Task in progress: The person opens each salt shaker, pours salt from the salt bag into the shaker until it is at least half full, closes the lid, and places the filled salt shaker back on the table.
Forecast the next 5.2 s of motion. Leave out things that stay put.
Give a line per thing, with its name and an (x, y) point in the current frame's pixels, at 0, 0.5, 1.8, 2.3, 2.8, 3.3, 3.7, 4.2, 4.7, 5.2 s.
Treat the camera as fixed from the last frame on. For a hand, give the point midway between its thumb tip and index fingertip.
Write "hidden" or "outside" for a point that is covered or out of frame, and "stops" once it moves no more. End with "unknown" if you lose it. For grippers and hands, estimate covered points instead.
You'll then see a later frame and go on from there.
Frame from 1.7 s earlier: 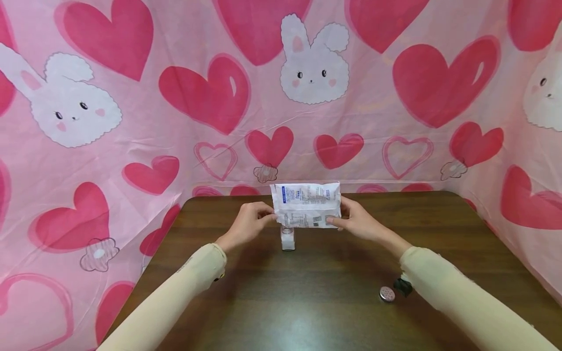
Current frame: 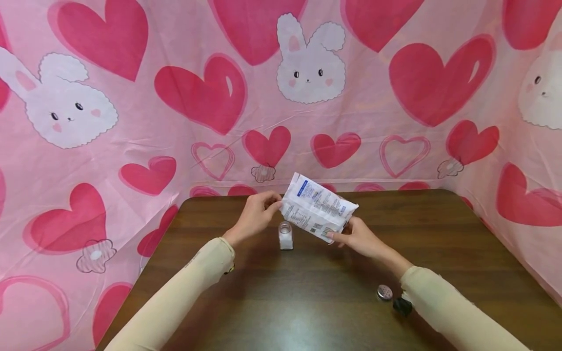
white salt bag: (318, 209) (322, 210) (330, 221) (335, 225) (341, 228) (346, 232) (349, 228) (357, 223) (361, 223) (363, 228)
left hand: (281, 205) (286, 202) (303, 200) (315, 201) (325, 202) (333, 204) (338, 201) (347, 209) (358, 224) (363, 229)
right hand: (328, 230) (332, 229) (341, 242) (342, 242) (342, 241) (345, 243) (348, 244) (356, 237) (358, 241) (355, 244)

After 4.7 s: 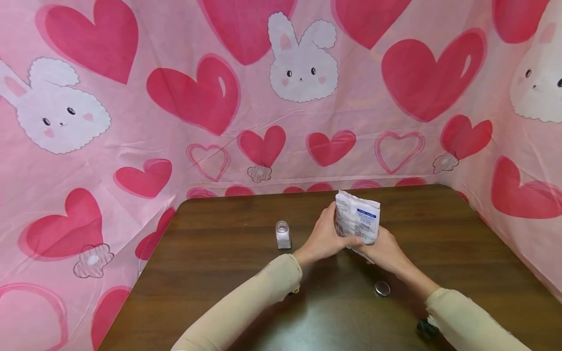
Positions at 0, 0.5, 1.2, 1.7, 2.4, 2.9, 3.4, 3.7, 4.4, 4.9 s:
white salt bag: (357, 220) (360, 225) (363, 228) (357, 232) (359, 234) (361, 230) (363, 228) (368, 228) (373, 231) (371, 232)
left hand: (354, 221) (360, 226) (357, 224) (354, 223) (356, 227) (358, 222) (358, 220) (360, 230) (360, 236) (359, 237)
right hand: (355, 238) (352, 241) (356, 245) (361, 235) (363, 229) (361, 239) (365, 248) (369, 249) (380, 249) (375, 248)

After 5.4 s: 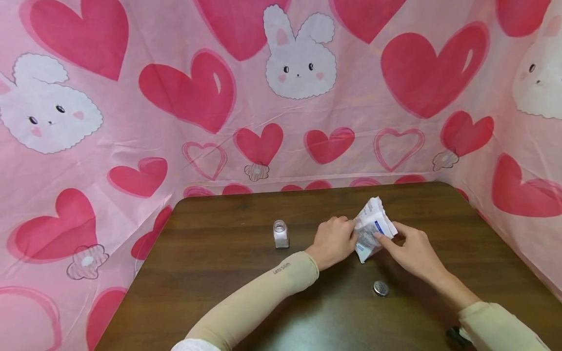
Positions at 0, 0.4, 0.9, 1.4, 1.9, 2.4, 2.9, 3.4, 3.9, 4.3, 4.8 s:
left hand: (355, 233) (356, 235) (352, 245) (317, 247) (285, 253) (273, 246) (272, 238) (277, 235) stops
right hand: (380, 234) (385, 226) (389, 221) (391, 225) (396, 233) (396, 253) (384, 276) (374, 281) (371, 293) (373, 297) (373, 298)

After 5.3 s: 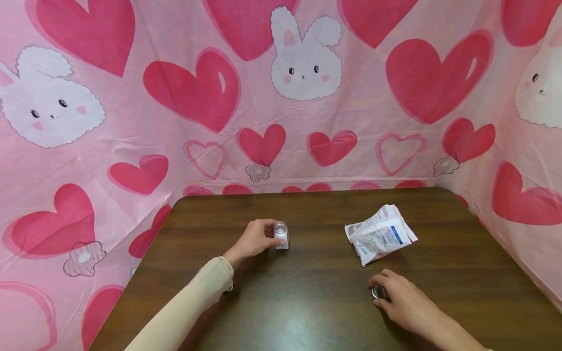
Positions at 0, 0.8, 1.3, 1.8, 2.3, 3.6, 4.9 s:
round metal shaker lid: (378, 292) (370, 287) (364, 280) (360, 273) (354, 266) (330, 246) (305, 232)
right hand: (372, 300) (366, 295) (362, 287) (356, 278) (351, 273) (327, 250) (300, 236)

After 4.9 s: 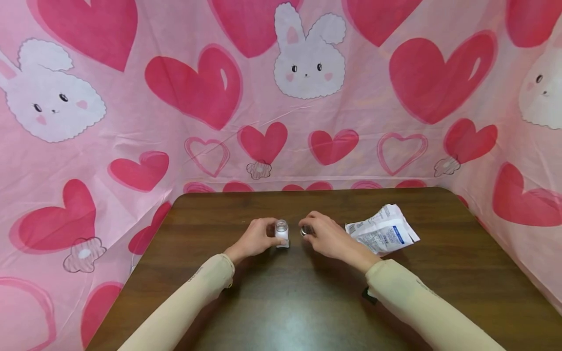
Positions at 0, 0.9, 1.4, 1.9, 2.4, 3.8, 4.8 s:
round metal shaker lid: (306, 230) (288, 221) (281, 223) stops
right hand: (301, 234) (283, 225) (276, 227) stops

